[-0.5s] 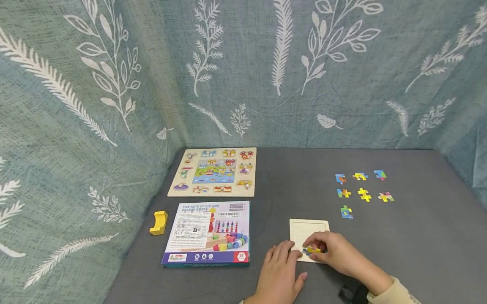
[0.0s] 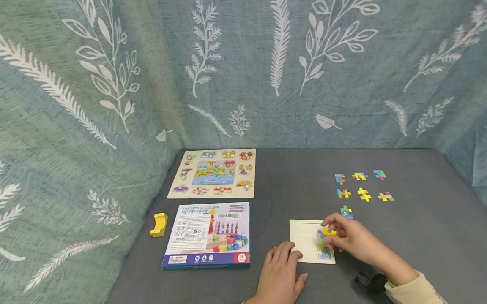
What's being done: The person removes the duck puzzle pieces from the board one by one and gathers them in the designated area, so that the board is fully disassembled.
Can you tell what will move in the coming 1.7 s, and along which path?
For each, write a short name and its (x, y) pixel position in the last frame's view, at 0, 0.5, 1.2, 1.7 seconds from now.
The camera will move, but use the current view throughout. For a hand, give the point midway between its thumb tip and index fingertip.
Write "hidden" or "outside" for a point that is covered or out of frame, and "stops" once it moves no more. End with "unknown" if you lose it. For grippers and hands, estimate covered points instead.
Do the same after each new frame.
yellow and blue jigsaw piece: (327, 232) (366, 205) (371, 213) (371, 214)
right hand: (310, 231) (350, 205) (359, 210) (313, 237)

